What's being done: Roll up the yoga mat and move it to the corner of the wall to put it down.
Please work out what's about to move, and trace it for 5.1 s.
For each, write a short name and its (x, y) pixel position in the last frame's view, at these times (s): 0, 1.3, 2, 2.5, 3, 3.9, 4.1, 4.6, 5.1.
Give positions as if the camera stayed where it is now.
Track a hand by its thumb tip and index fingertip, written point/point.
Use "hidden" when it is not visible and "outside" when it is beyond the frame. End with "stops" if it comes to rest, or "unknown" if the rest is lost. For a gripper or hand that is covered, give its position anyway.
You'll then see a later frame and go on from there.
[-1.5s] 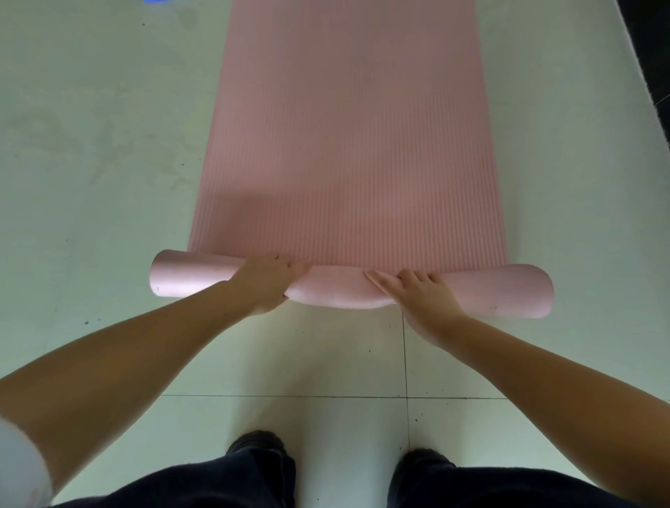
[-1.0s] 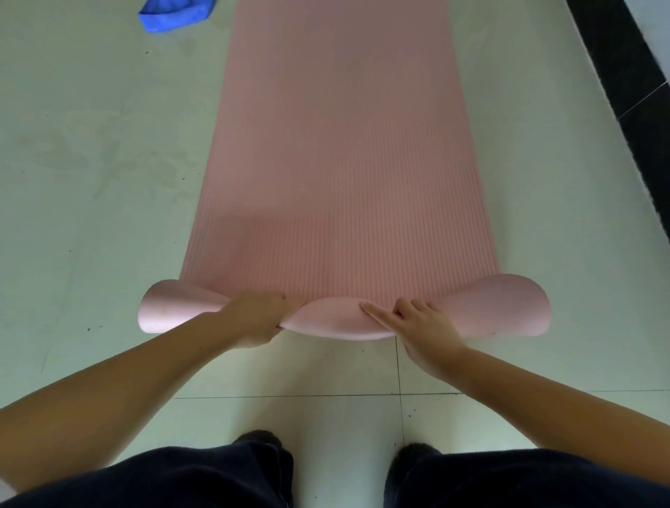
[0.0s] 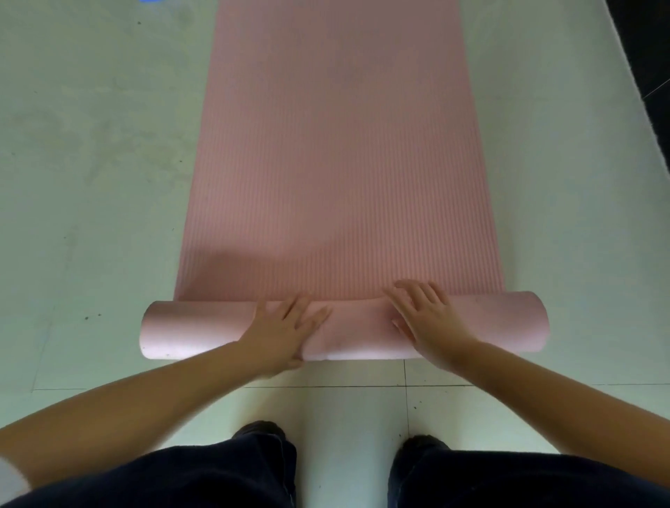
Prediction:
pink yoga mat: (340, 220) (336, 234) (337, 219) (335, 244) (335, 213) (339, 214) (339, 211) (338, 187) (337, 213)
left hand: (309, 359)/(327, 300) (284, 325)/(291, 293) (310, 353)/(322, 287) (289, 399)/(314, 333) (318, 329)/(334, 269) (294, 336)/(320, 299) (294, 316)/(314, 267) (302, 310)/(305, 235) (287, 341)/(312, 289)
right hand: (391, 318)/(385, 286) (390, 319)/(384, 292) (394, 345)/(377, 294) (386, 380)/(361, 348) (394, 302)/(384, 272) (410, 342)/(384, 290) (404, 318)/(389, 266) (393, 295)/(378, 232) (407, 345)/(376, 282)

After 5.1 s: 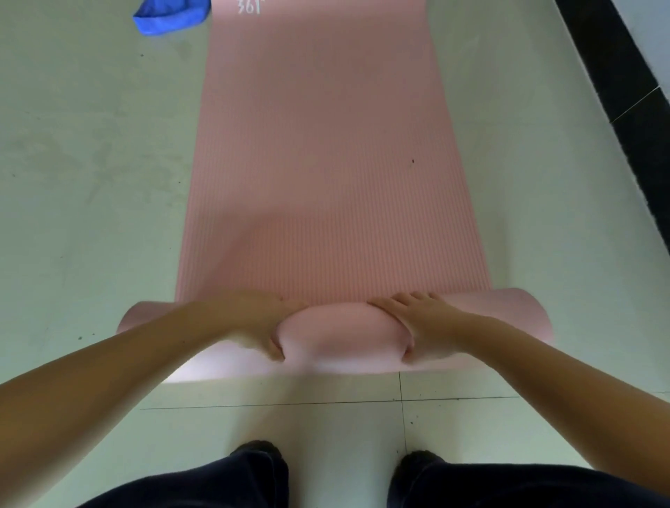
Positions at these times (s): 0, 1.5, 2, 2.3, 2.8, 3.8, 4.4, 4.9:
pink yoga mat: (331, 230) (333, 230) (332, 223) (331, 283) (331, 236) (338, 249) (335, 225) (336, 213)
left hand: (283, 356)/(308, 304) (273, 259)/(272, 221) (305, 330)/(315, 261) (300, 385)/(326, 315) (319, 318)/(306, 246) (289, 267)/(296, 202) (294, 275)/(307, 208) (291, 248)/(300, 179)
right hand: (401, 358)/(369, 297) (399, 282)/(383, 245) (390, 326)/(369, 256) (408, 379)/(368, 311) (369, 296)/(365, 244) (385, 270)/(375, 222) (384, 269)/(361, 205) (383, 234)/(368, 180)

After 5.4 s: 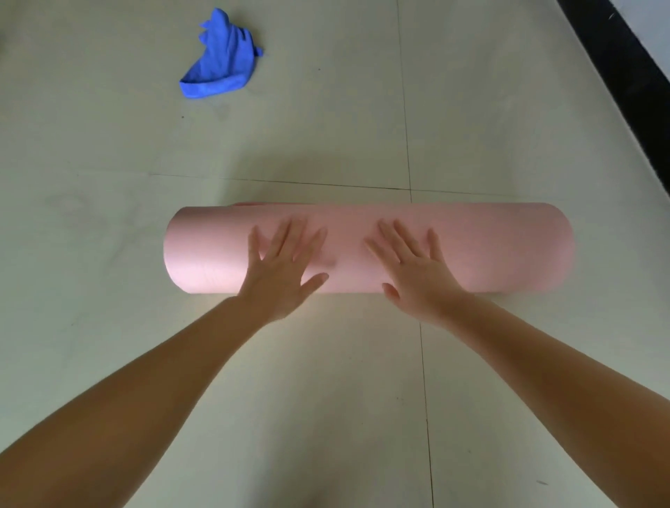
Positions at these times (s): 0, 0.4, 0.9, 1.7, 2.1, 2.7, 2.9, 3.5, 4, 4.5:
pink yoga mat: (366, 248) (368, 236) (363, 256) outside (87, 147) (212, 200) (269, 236) hidden hidden hidden
left hand: (325, 273)/(318, 233) (242, 218)/(183, 194) (204, 264)/(190, 269) unknown
right hand: (384, 281)/(368, 235) (357, 249)/(354, 199) (370, 278)/(358, 232) unknown

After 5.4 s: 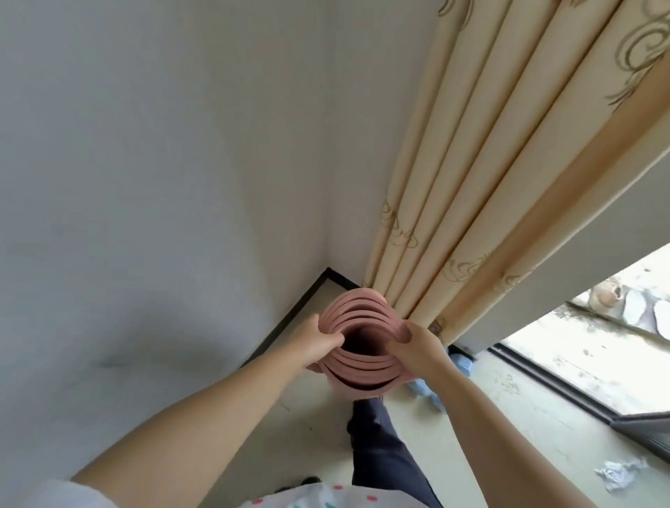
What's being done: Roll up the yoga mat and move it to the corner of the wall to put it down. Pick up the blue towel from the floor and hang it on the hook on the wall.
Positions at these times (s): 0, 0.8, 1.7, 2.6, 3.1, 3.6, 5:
pink yoga mat: (362, 344) (345, 286) (333, 265) stops
left hand: (339, 336)/(334, 321) (330, 234)/(321, 227) (319, 227)/(304, 222) (296, 468)/(259, 473) outside unknown
right hand: (387, 340)/(392, 334) (351, 233)/(354, 230) (352, 225)/(359, 221) (318, 398)/(291, 387) outside unknown

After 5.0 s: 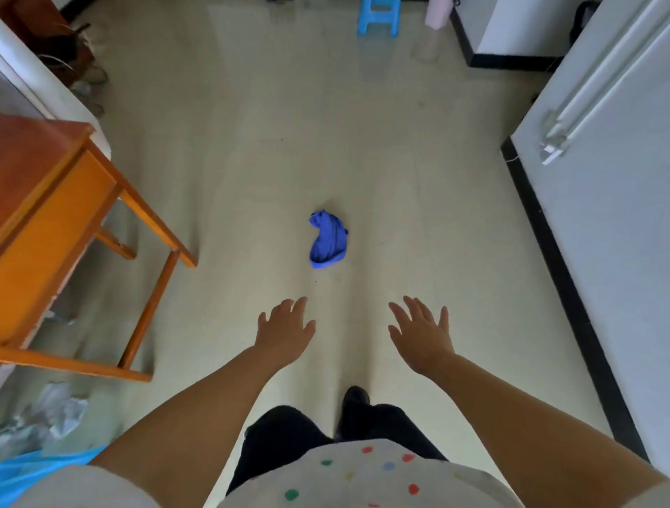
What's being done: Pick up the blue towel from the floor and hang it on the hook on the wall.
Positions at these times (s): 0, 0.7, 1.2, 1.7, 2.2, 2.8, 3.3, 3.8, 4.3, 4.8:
blue towel: (329, 239) (329, 239) (329, 239) (329, 244) (314, 211) (326, 44) (376, 38) (497, 225) outside hidden
left hand: (311, 315)/(303, 291) (295, 183)/(293, 177) (314, 247)/(313, 245) (319, 271)/(320, 272) (304, 201)/(306, 200) (306, 0)/outside outside (606, 200)/(575, 210) unknown
right hand: (393, 320)/(393, 296) (353, 179)/(357, 172) (334, 243)/(332, 239) (335, 267)/(334, 266) (314, 196)/(318, 196) outside/(334, 8) outside (591, 251)/(561, 252) unknown

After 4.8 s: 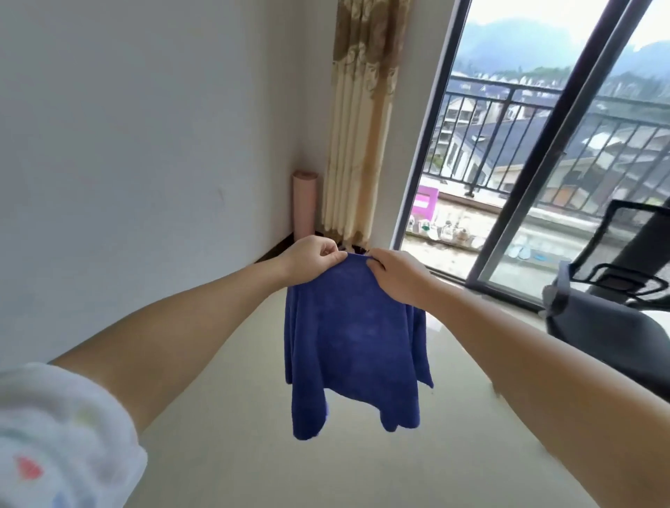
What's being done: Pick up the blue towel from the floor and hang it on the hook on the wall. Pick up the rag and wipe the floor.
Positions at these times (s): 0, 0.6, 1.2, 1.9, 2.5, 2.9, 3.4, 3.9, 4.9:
blue towel: (354, 335) (357, 220) (301, 110) (241, 5) outside (221, 25) (224, 17) hidden hidden
left hand: (345, 251)/(335, 268) (351, 183)/(339, 195) (291, 75)/(284, 80) outside outside outside (230, 70)/(218, 59) (304, 192)/(294, 196) (360, 291)/(358, 306)
right hand: (370, 255)/(367, 266) (361, 184)/(365, 192) (302, 70)/(303, 77) outside outside outside (231, 79)/(225, 66) (301, 197)/(291, 201) (337, 284)/(326, 295)

